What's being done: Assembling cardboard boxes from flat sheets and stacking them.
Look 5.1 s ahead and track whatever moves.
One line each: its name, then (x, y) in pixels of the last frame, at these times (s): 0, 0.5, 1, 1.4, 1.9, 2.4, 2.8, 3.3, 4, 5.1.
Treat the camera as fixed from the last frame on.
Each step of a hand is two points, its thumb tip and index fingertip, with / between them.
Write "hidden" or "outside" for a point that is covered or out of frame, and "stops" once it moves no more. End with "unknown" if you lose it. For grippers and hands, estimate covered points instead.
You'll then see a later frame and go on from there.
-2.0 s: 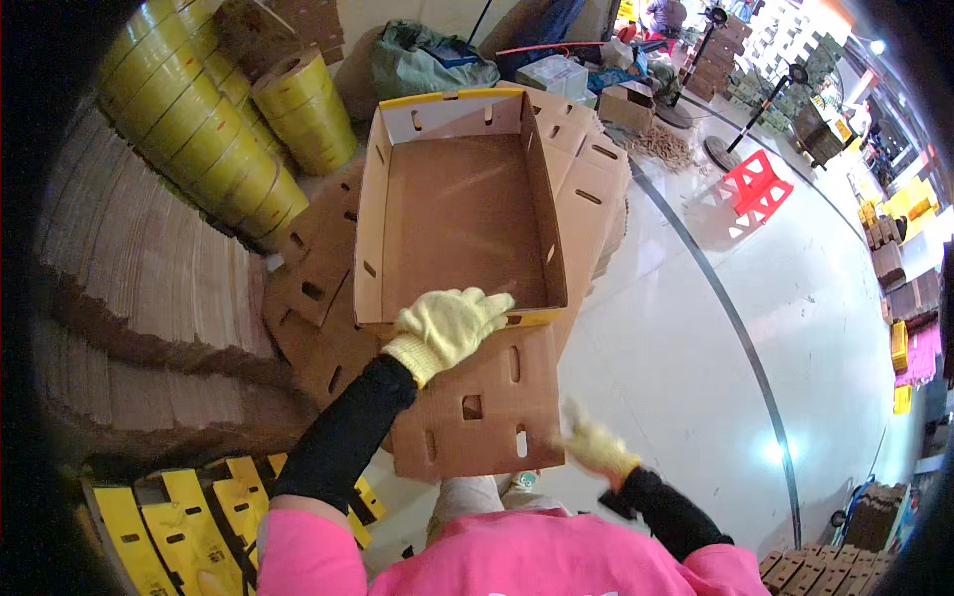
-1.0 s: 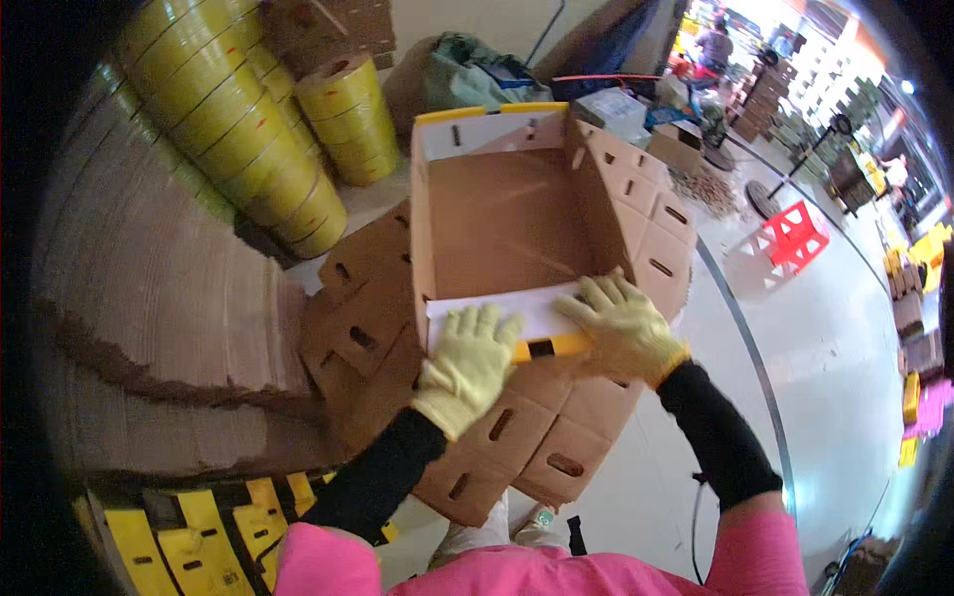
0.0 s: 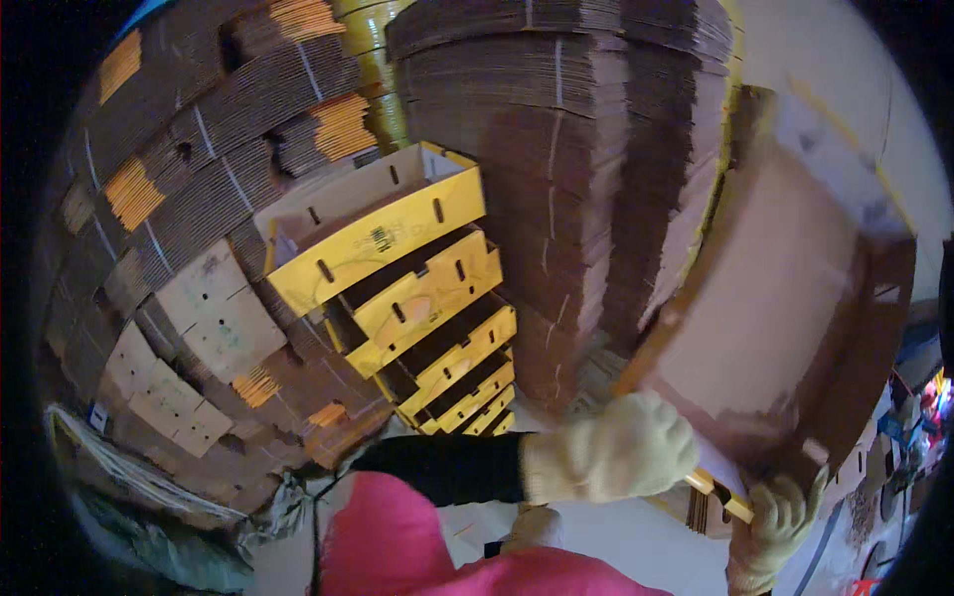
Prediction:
yellow and brown cardboard box: (768, 305) (334, 156) (380, 205) (371, 220) (348, 194) stops
yellow and brown cardboard box: (735, 387) (735, 387) (735, 387) (735, 387) (765, 407) (766, 421) (785, 420) (782, 440) (777, 430) (791, 419)
left hand: (653, 463)/(656, 450) (186, 274)/(169, 255) (321, 284)/(315, 274) (298, 291)/(297, 270) (497, 361)/(496, 348) (706, 359)/(700, 340) (708, 334)/(702, 311) (709, 430)/(727, 396) (731, 475)/(752, 459) (751, 483)/(756, 477)
right hand: (738, 499)/(754, 491) (440, 187)/(442, 159) (446, 172)/(438, 149) (445, 169)/(426, 140) (695, 495)/(716, 481) (730, 532)/(730, 532) (730, 527)/(734, 543) (766, 525)/(783, 516) (745, 498)/(753, 501) (754, 557)/(770, 542)

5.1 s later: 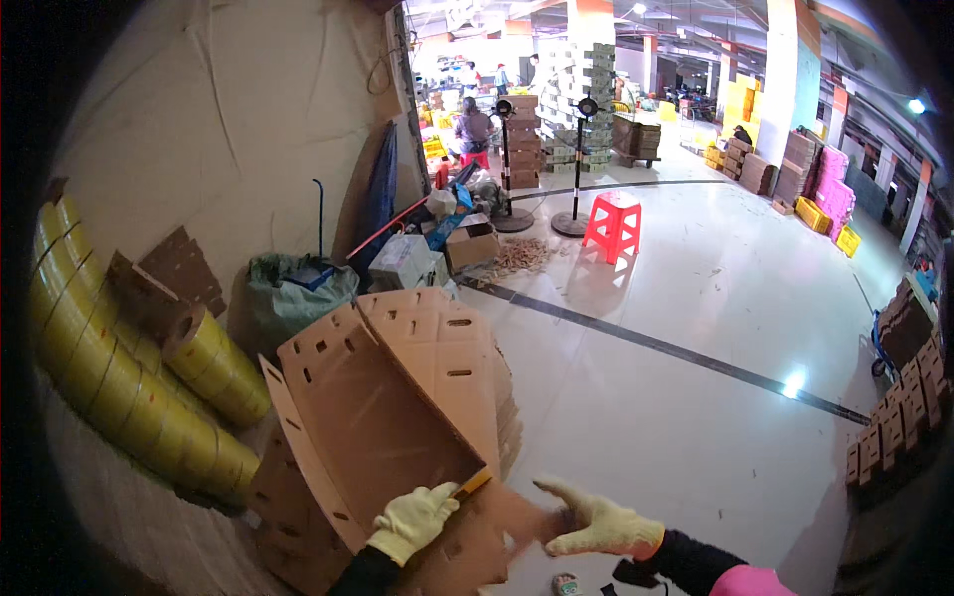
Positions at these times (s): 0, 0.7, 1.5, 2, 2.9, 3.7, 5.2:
yellow and brown cardboard box: (385, 440) (330, 420) (357, 402) (337, 377) (383, 427) (369, 488) (345, 425)
left hand: (454, 502)/(449, 487) (317, 477)/(322, 467) (335, 487)/(313, 474) (392, 540)/(374, 502) (392, 496)/(402, 480) (416, 548)/(393, 520) (374, 521)/(361, 490)
right hand: (547, 537)/(532, 493) (379, 426)/(381, 406) (428, 427)/(450, 392) (446, 512)/(412, 496) (523, 557)/(491, 553) (449, 504)/(451, 496) (423, 466)/(423, 429)

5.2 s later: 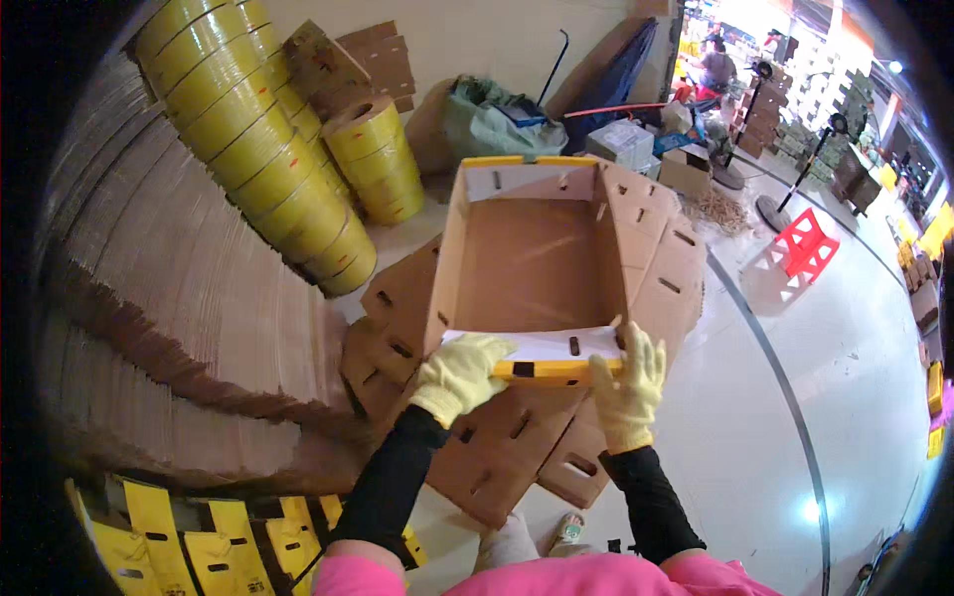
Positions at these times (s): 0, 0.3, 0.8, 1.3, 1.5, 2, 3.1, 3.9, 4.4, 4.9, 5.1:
yellow and brown cardboard box: (529, 268) (486, 272) (530, 246) (515, 389) (439, 436) hidden hidden hidden hidden hidden hidden
yellow and brown cardboard box: (544, 410) (544, 410) (544, 410) (544, 410) (544, 410) (544, 410) (544, 410) (552, 304) (580, 342) (560, 354) (575, 351)
left hand: (501, 380)/(508, 341) (501, 379)/(499, 342) (500, 412)/(504, 390) (491, 521)/(487, 518) outside unknown
right hand: (601, 354)/(629, 319) (567, 353)/(588, 286) (560, 405)/(553, 379) (573, 530)/(560, 510) (551, 590)/(529, 576) unknown

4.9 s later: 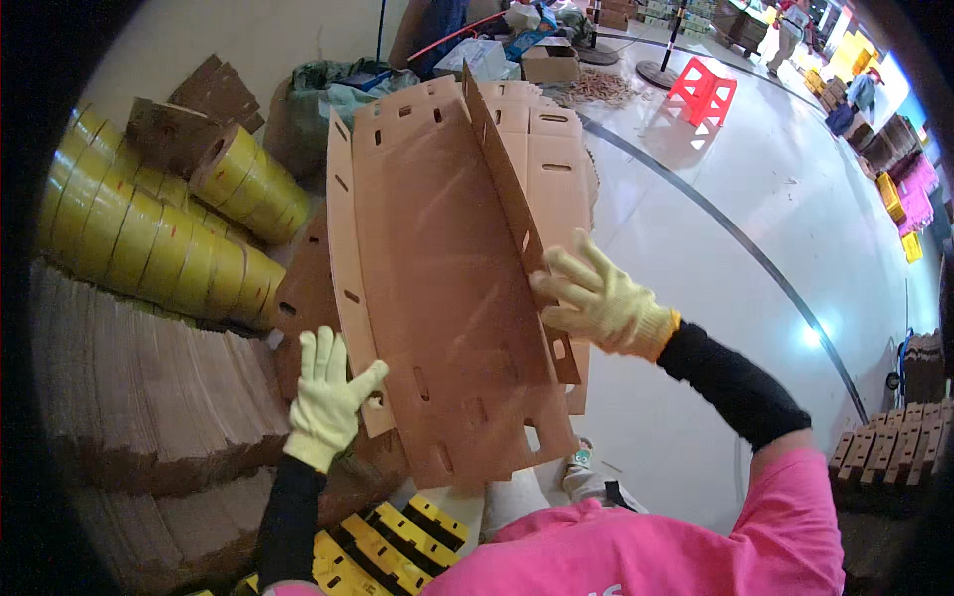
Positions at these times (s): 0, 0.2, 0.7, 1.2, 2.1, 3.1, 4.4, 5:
yellow and brown cardboard box: (440, 283) (450, 273) (491, 289) (524, 288) (364, 236) (419, 207) (367, 169) (378, 198)
left hand: (367, 393)/(380, 364) (391, 400)/(381, 387) (497, 358)/(491, 325) (495, 343)/(494, 328) (314, 392)/(292, 379) (327, 350)/(323, 339) (470, 406)/(454, 347) (430, 312)/(415, 302)
right hand: (569, 324)/(557, 310) (555, 319)/(554, 313) (557, 320)/(559, 319) (622, 413)/(608, 398) (478, 295)/(498, 257) (494, 286)/(524, 307) (520, 373)/(511, 324) (527, 411)/(524, 389)

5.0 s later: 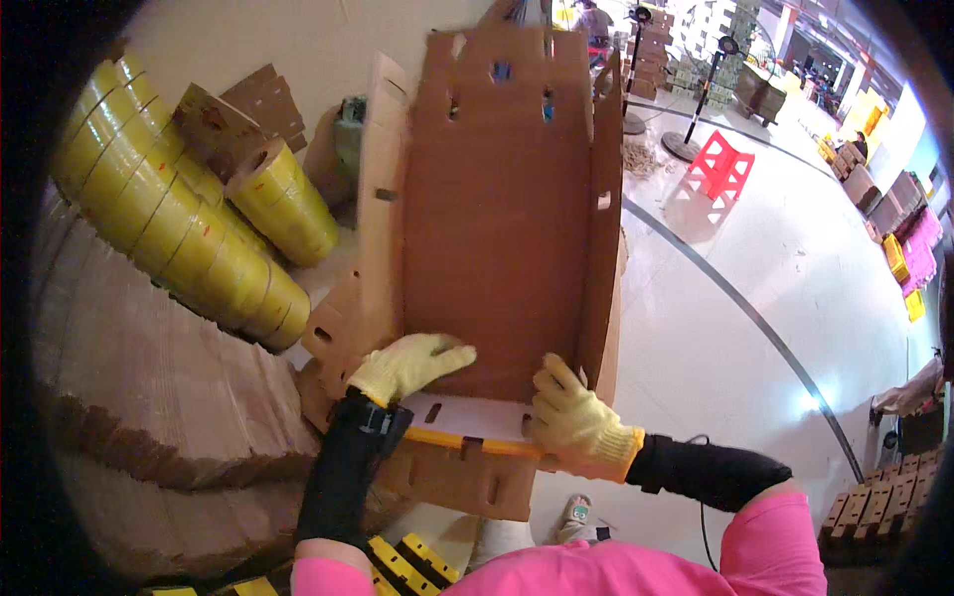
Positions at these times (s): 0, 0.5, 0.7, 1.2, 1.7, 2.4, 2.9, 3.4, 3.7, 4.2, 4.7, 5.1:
yellow and brown cardboard box: (492, 261) (466, 318) (516, 340) (471, 359) (458, 321) (425, 293) (405, 224) (432, 212) (450, 250) (467, 220) (481, 224) (492, 239)
left hand: (473, 360)/(453, 349) (550, 358)/(569, 343) (459, 416)/(472, 415) (437, 469)/(423, 461) (517, 402)/(517, 378) (478, 322)/(494, 315) (345, 309)/(292, 283) (346, 278)/(363, 268) (402, 337)/(396, 327) (457, 312)/(439, 254) (449, 389)/(458, 350) (469, 340)/(470, 338)
right hand: (548, 458)/(547, 438) (514, 523)/(487, 511) (668, 380)/(657, 354) (586, 432)/(587, 422) (609, 441)/(625, 402) (493, 281)/(503, 263) (436, 246)/(457, 237) (542, 205)/(533, 218) (569, 255)/(570, 268) (507, 306)/(482, 257) (518, 400)/(504, 366) (540, 344)/(535, 328)

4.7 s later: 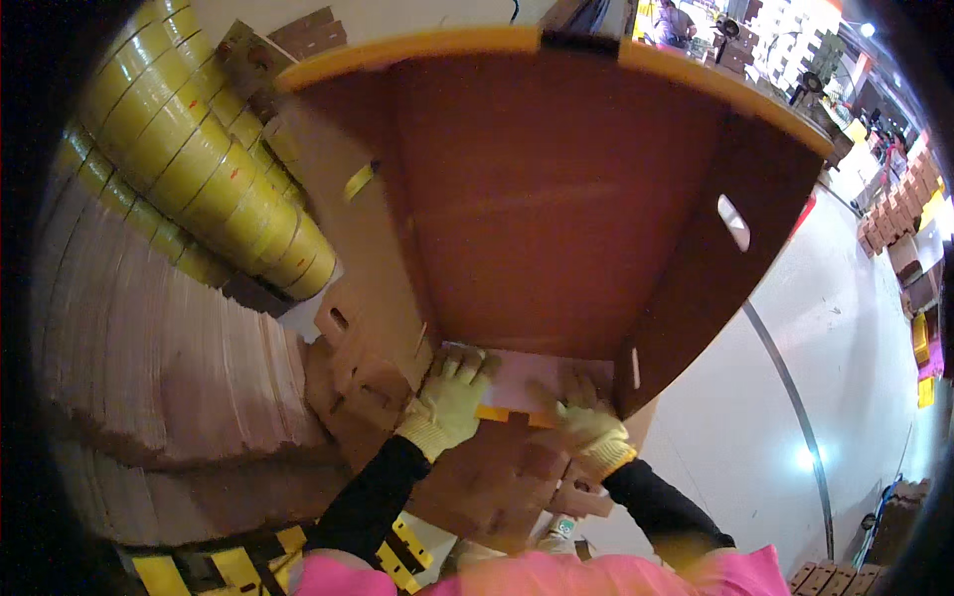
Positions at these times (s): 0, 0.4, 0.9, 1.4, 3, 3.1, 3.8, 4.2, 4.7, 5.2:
yellow and brown cardboard box: (537, 223) (548, 247) (462, 410) hidden hidden hidden hidden hidden hidden hidden
brown cardboard box blank: (507, 462) (507, 462) (507, 462) (507, 462) (507, 462) (522, 349) (528, 321) (556, 320) (542, 342) (520, 339)
left hand: (468, 402)/(486, 362) (500, 356)/(501, 353) (444, 543)/(437, 542) unknown
right hand: (539, 427)/(532, 387) (578, 379)/(577, 359) (601, 528)/(602, 506) unknown

